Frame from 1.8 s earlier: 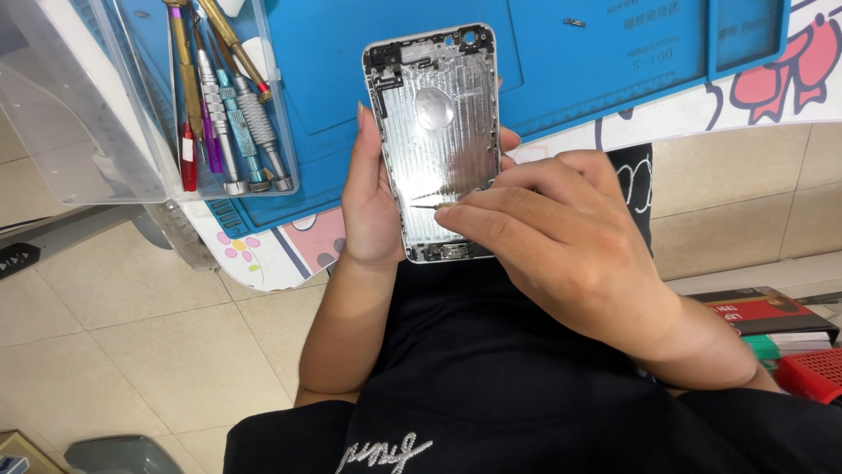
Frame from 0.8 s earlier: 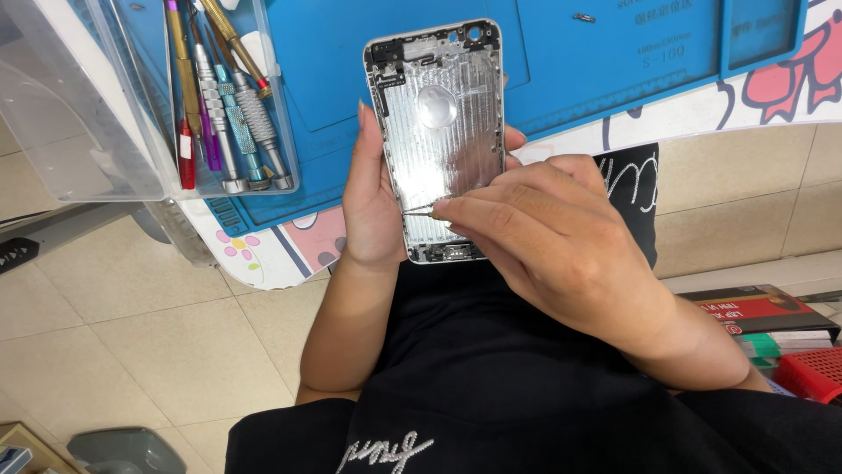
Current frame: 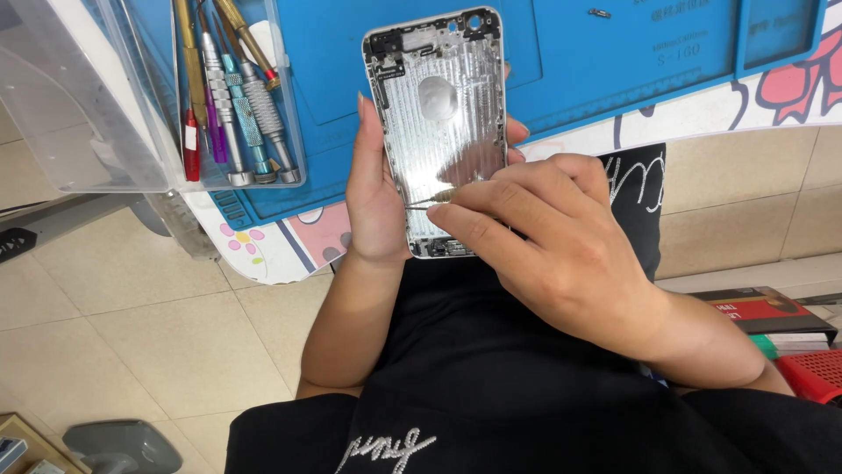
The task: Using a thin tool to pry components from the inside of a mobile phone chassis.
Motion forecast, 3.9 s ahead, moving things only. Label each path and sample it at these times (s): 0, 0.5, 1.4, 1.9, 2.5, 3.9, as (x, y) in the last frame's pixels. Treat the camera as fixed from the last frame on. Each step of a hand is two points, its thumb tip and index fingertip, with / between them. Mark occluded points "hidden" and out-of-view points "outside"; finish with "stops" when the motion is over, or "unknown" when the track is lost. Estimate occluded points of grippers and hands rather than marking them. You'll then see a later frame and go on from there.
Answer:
ribbed silver phone chassis: (438, 133) (437, 133) (444, 130) (446, 131) (442, 135) (455, 134)
thin gold screwdriver: (450, 196) (450, 195) (453, 203) (516, 214) (667, 83) (491, 246)
left hand: (357, 102)/(480, 97) (353, 102)/(477, 82) (364, 99)/(483, 83) (362, 95)/(486, 76) (357, 93)/(485, 71) (368, 93)/(496, 81)
right hand: (466, 232)/(436, 208) (469, 233)/(437, 194) (480, 221)/(446, 195) (520, 224)/(533, 189) (676, 76)/(678, 60) (518, 244)/(511, 219)

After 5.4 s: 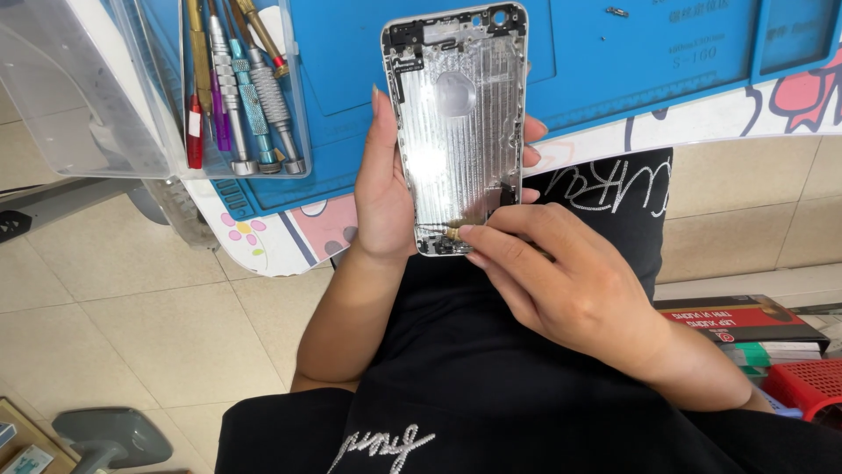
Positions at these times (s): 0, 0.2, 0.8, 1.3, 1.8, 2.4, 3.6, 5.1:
right hand: (479, 258)/(466, 230) (479, 256)/(457, 223) (480, 260)/(444, 226) (470, 259)/(432, 225) (463, 247)/(443, 215) (470, 256)/(437, 226) (483, 248)/(445, 226) (484, 243)/(461, 227)

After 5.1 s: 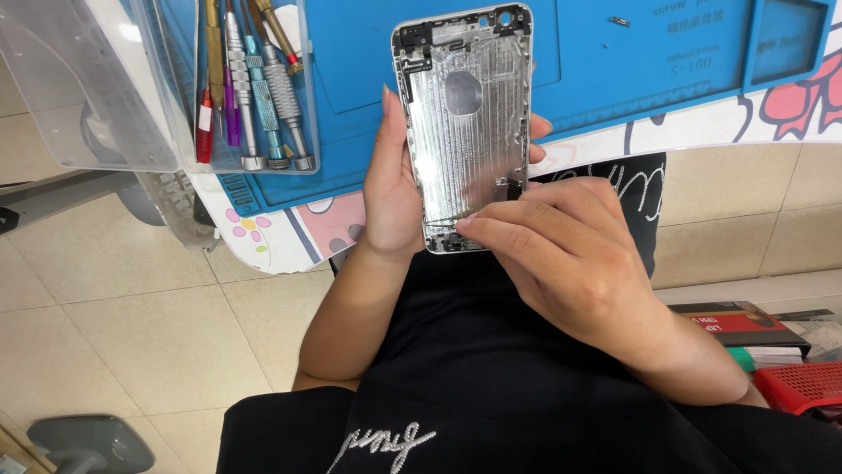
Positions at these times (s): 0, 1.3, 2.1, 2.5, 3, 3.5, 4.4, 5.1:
thin gold screwdriver: (467, 226) (467, 225) (463, 225) (465, 225) (489, 217) (531, 179) (642, 136) (688, 94)
small slim metal bracket: hidden hidden hidden hidden (438, 201) (472, 175) hidden hidden
left hand: (382, 88)/(504, 81) (373, 95)/(501, 86) (374, 97)/(498, 91) (375, 95)/(502, 86) (380, 93)/(503, 83) (443, 142)/(517, 109) (476, 176)/(508, 66) (467, 145)/(516, 72)
right hand: (490, 238)/(470, 222) (486, 254)/(459, 220) (477, 253)/(446, 213) (485, 265)/(460, 229) (510, 246)/(491, 220) (549, 187)/(540, 176) (625, 147)/(646, 134) (680, 81)/(684, 69)

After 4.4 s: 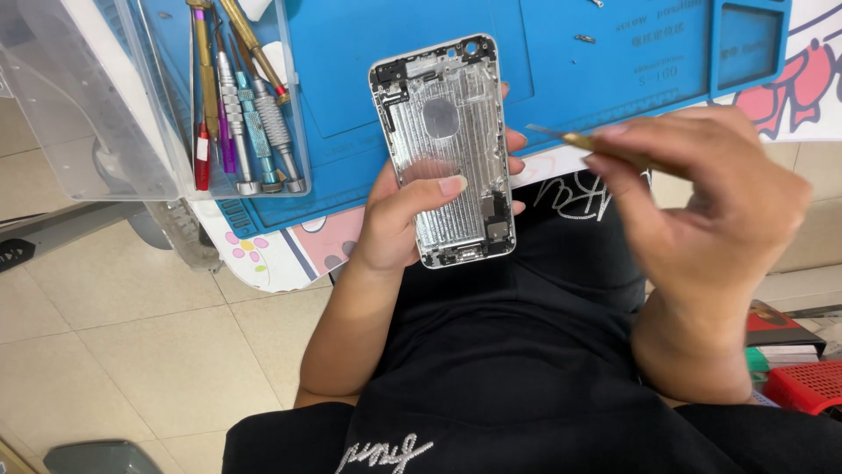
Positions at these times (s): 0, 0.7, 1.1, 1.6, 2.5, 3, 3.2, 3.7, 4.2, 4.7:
thin gold screwdriver: (608, 149) (651, 106) (630, 109) (630, 111) (629, 108) (629, 104) (601, 182) (619, 136) (641, 79) (640, 69)
small slim metal bracket: hidden hidden hidden hidden hidden hidden hidden (437, 186) (601, 73) (616, 47)
left hand: (456, 193)/(481, 88) (445, 164)/(490, 93) (445, 164)/(493, 96) (446, 160)/(491, 91) (447, 162)/(492, 93) (443, 152)/(493, 90) (387, 117)/(485, 91) (376, 120)/(432, 109) (372, 111)/(477, 79) (377, 118)/(484, 83)
right hand: (594, 159)/(610, 147) (643, 94)/(645, 83) (614, 114)/(598, 72) (619, 119)/(590, 70) (616, 119)/(585, 70) (626, 117)/(616, 59) (556, 190)/(573, 139) (468, 187)/(463, 168) (561, 118)/(571, 92) (596, 66)/(613, 65)

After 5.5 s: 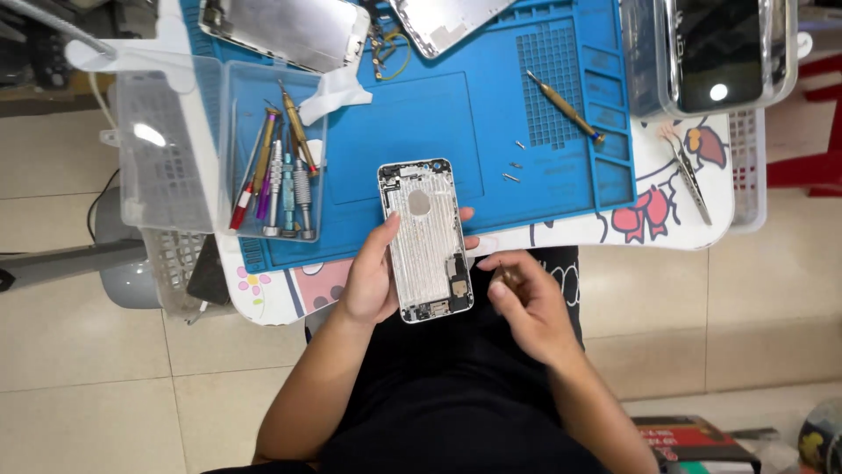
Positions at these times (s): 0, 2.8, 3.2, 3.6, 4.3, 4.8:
ribbed silver phone chassis: (425, 240) (388, 314) stops
smooth silver phone chassis: (447, 16) outside (620, 272) (546, 396) (536, 456) (511, 464)
thin gold screwdriver: (508, 276) (516, 184) (682, 272) (656, 352) (647, 430) (621, 441)
left hand: (396, 215)/(450, 197) (552, 61)/outside (596, 371)/(577, 211) (501, 361)/(547, 358) (474, 421)/(558, 437) (463, 436)/(541, 432)
right hand: (493, 285)/(485, 267) (524, 186)/(525, 161) (700, 316)/(666, 240) (649, 391)/(644, 319) (654, 451)/(657, 404) (626, 449)/(609, 420)

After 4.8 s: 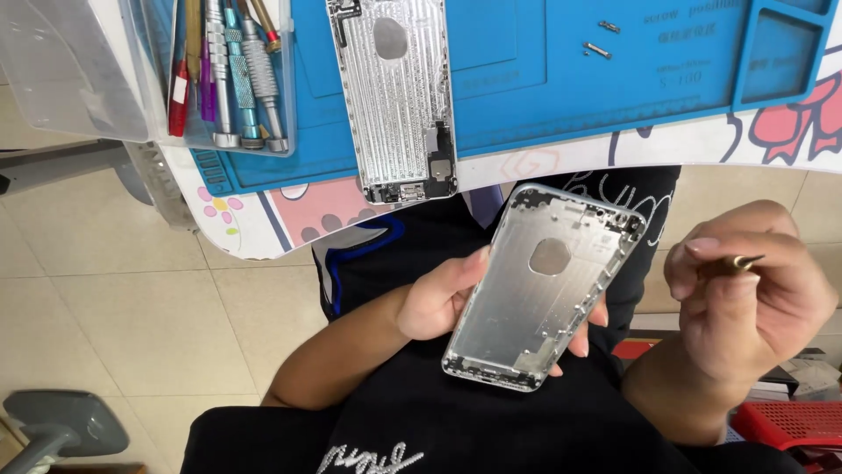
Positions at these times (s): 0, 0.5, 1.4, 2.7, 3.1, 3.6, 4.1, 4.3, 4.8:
thin gold screwdriver: (726, 267) (610, 328) (564, 323) (554, 273) (548, 276) (552, 269) (550, 268) (549, 270) (543, 271)
left hand: (476, 237)/(589, 264) (460, 239)/(565, 254) (489, 224)/(559, 235) (493, 218)/(556, 232) (491, 213)/(556, 227) (490, 211)/(553, 224) (487, 213)/(548, 222) (487, 220)/(548, 233) (485, 213)/(554, 227)
right hand: (736, 275)/(709, 242) (613, 328)/(621, 299) (571, 339)/(579, 302) (560, 290)/(566, 256) (558, 296)/(560, 259) (560, 288)/(562, 252) (563, 285)/(562, 249) (562, 286)/(563, 251) (558, 290)/(560, 259)

